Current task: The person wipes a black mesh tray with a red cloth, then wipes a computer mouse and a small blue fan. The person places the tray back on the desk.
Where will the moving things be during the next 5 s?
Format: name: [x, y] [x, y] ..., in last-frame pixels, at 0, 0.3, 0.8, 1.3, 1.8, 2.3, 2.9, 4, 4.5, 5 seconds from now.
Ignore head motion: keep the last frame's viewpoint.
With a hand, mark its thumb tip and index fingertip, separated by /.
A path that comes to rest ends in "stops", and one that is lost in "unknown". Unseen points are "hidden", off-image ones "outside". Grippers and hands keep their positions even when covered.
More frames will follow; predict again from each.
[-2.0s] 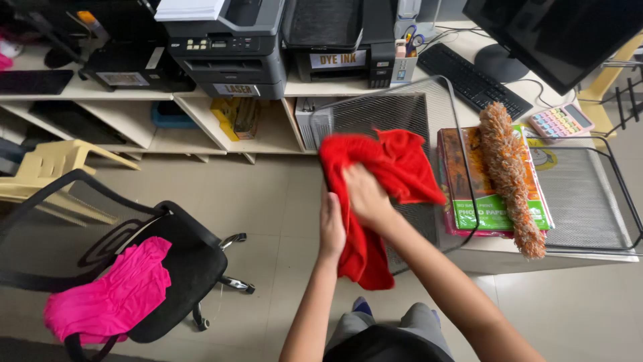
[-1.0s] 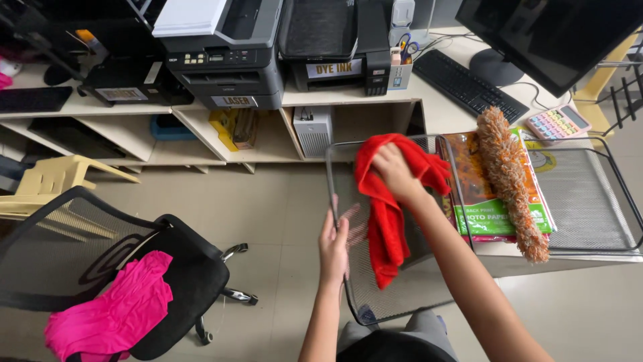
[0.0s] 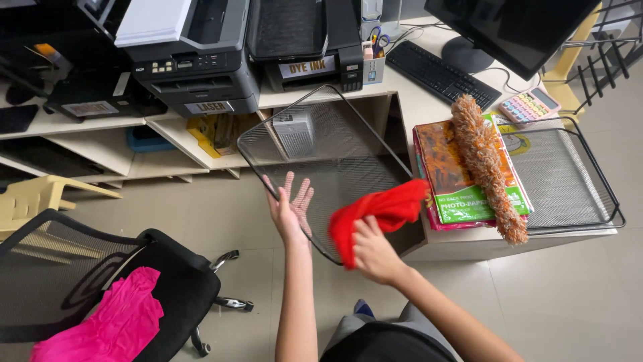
red cloth: [377, 213] [354, 207] [353, 202] [359, 135] [368, 67] [370, 35] [355, 25] [430, 16] [533, 180] [584, 304]
black mesh tray: [332, 176] [342, 182] [328, 180] [319, 150] [323, 76] [311, 28] [317, 28] [322, 11] stops
left hand: [278, 187]/[264, 176] [295, 196]/[280, 179] [281, 188]/[272, 172] [277, 143]/[268, 131] [278, 47]/[271, 43] outside outside [408, 19]/outside [524, 155]/[563, 158] [623, 234]/[623, 243]
right hand: [355, 260]/[357, 254] [317, 198]/[309, 184] [317, 243]/[312, 227] [313, 124]/[316, 116] [347, 91]/[354, 91] [369, 13]/[377, 12] [355, 2]/[365, 7] [427, 46]/[452, 44] [513, 192]/[522, 184] [628, 306]/[628, 305]

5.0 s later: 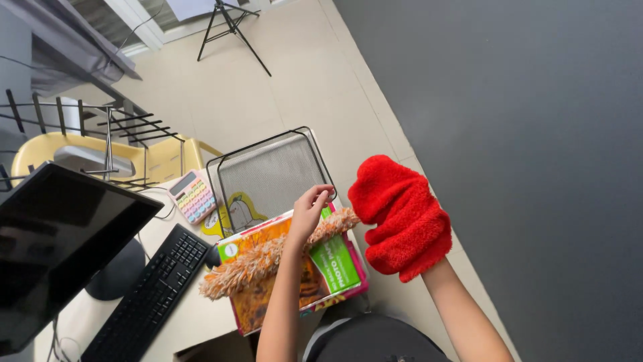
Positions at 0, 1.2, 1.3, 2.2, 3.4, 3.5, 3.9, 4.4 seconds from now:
red cloth: [402, 216] [288, 148] [288, 148] [288, 124] outside outside outside outside
black mesh tray: [271, 181] [253, 188] [253, 189] [244, 156] outside outside outside outside
left hand: [325, 191]/[331, 186] [309, 179]/[293, 183] [309, 180]/[292, 183] [278, 146]/[254, 157] outside outside outside outside
right hand: [392, 188]/[388, 181] [271, 149]/[275, 144] [269, 145]/[272, 140] [277, 113]/[275, 111] outside outside outside outside

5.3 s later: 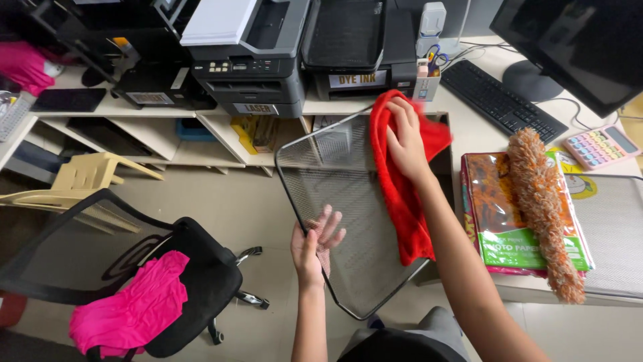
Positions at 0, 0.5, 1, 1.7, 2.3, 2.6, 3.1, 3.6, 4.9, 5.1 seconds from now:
red cloth: [404, 176] [389, 190] [406, 188] [426, 204] [411, 218] [410, 237] [381, 246] [364, 224] [375, 228] [365, 216]
black mesh tray: [354, 211] [307, 172] [351, 189] [327, 191] [338, 224] [371, 218] [404, 224] [336, 199] [405, 232] [402, 235]
left hand: [310, 230]/[317, 222] [270, 208]/[273, 193] [321, 219]/[324, 204] [286, 240]/[291, 230] [272, 225]/[302, 202] [313, 251]/[326, 209] [332, 243]/[350, 225] [291, 232]/[293, 200] [339, 245]/[352, 231] [336, 257]/[342, 226]
right hand: [386, 130]/[387, 109] [381, 229]/[376, 217] [363, 153]/[367, 151] [413, 174]/[413, 150] [408, 266]/[388, 258] [383, 299]/[365, 279] [336, 232]/[334, 206] [372, 268]/[366, 254] [336, 213]/[327, 201] [329, 204]/[325, 193]

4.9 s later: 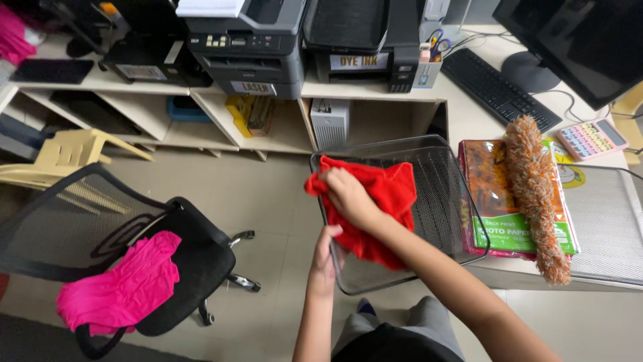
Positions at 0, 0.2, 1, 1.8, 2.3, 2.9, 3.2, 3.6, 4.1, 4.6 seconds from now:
red cloth: [372, 206] [362, 195] [397, 168] [434, 72] [443, 43] [411, 36] [413, 31] [413, 46] [515, 104] outside
black mesh tray: [400, 213] [398, 215] [349, 213] [382, 156] [360, 73] [382, 44] [388, 43] [383, 27] stops
left hand: [335, 225]/[348, 211] [333, 235]/[339, 205] [305, 238]/[302, 197] [333, 132]/[334, 104] [308, 8]/outside outside outside outside [537, 78]/[555, 81] outside
right hand: [333, 192]/[323, 179] [325, 183]/[321, 171] [366, 176]/[367, 160] [418, 58]/[434, 41] [451, 18]/[453, 12] [412, 22]/[422, 17] [418, 12]/[426, 13] [438, 47]/[436, 45] [500, 144]/[507, 127] [627, 305]/[642, 301]

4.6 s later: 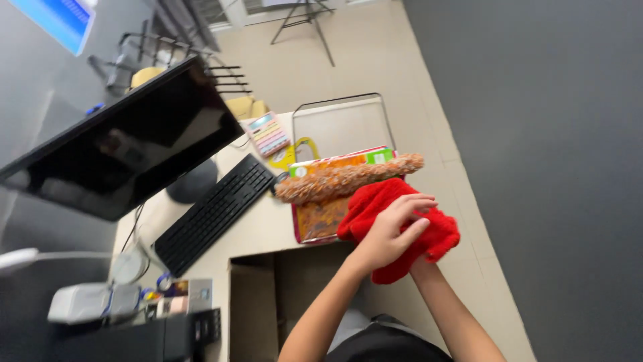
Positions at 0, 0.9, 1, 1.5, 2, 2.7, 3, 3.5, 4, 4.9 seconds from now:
red cloth: [400, 226] [476, 80] [471, 74] [446, 63] [421, 56] [431, 157] [411, 170] [504, 281] [393, 275] [394, 310]
black mesh tray: [342, 129] [342, 129] [342, 129] [326, 136] [368, 43] [326, 155] [411, 221] [404, 263] [435, 326] [417, 345]
left hand: [424, 224]/[432, 204] [410, 104]/[400, 98] [409, 104]/[390, 91] [379, 112]/[369, 97] [406, 28]/[389, 13] [417, 150]/[386, 146] [489, 226]/[454, 226] [511, 311]/[487, 298] outside outside
right hand: [417, 215]/[407, 201] [442, 93]/[443, 88] [441, 87]/[443, 81] [433, 76]/[430, 63] [408, 71]/[398, 49] [379, 123]/[364, 108] [388, 187]/[377, 182] [508, 312]/[495, 321] [332, 277]/[325, 295] [348, 350]/[317, 348]

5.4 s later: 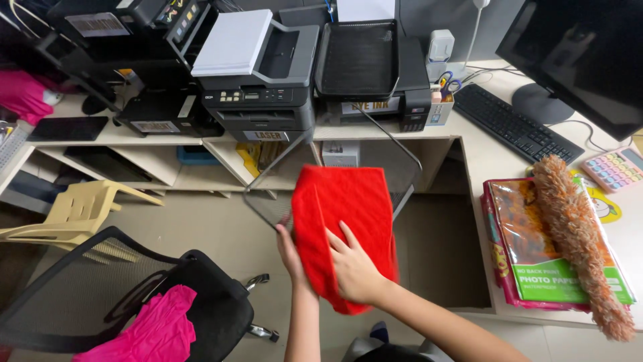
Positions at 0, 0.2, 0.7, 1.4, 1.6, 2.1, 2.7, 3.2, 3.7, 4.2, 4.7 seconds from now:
red cloth: [345, 231] [358, 224] [418, 222] [406, 230] [420, 240] [406, 243] [381, 291] [373, 276] [370, 265] [379, 244] [366, 236]
black mesh tray: [332, 186] [334, 189] [375, 236] [349, 244] [349, 246] [341, 237] [379, 238] [370, 229] [371, 249] [322, 224] [330, 201]
left hand: [279, 224]/[298, 212] [275, 239]/[285, 219] [306, 265]/[319, 252] [293, 270]/[309, 259] [289, 275]/[308, 265] [290, 256]/[297, 239] [332, 264]/[354, 242] [330, 261]/[328, 239] [329, 272]/[316, 247] [303, 270]/[285, 238] [300, 241]/[286, 220]
right hand: [333, 277]/[315, 242] [349, 268]/[346, 237] [384, 188]/[387, 168] [402, 203]/[402, 184] [408, 179]/[404, 159] [419, 270]/[413, 265] [345, 271]/[343, 261] [338, 273]/[324, 246] [345, 225]/[345, 213] [369, 224]/[365, 201] [353, 243]/[355, 238]

